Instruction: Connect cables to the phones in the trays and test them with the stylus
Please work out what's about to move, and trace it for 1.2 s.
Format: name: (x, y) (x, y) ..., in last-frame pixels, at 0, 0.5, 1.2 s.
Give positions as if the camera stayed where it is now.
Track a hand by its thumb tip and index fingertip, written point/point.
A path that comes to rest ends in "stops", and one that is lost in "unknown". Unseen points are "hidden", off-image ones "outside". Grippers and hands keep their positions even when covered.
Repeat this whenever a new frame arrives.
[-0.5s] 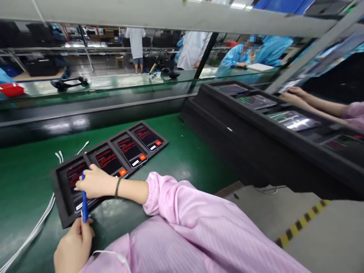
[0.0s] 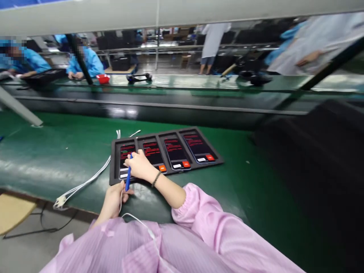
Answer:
blue stylus: (129, 174) (142, 162) (143, 191)
white earphone cable: (131, 216) (133, 221) (141, 264)
left hand: (129, 180)/(127, 190) (120, 185)/(123, 187) (132, 260)/(135, 268)
right hand: (126, 167)/(126, 168) (135, 153)/(132, 152) (134, 177)/(128, 175)

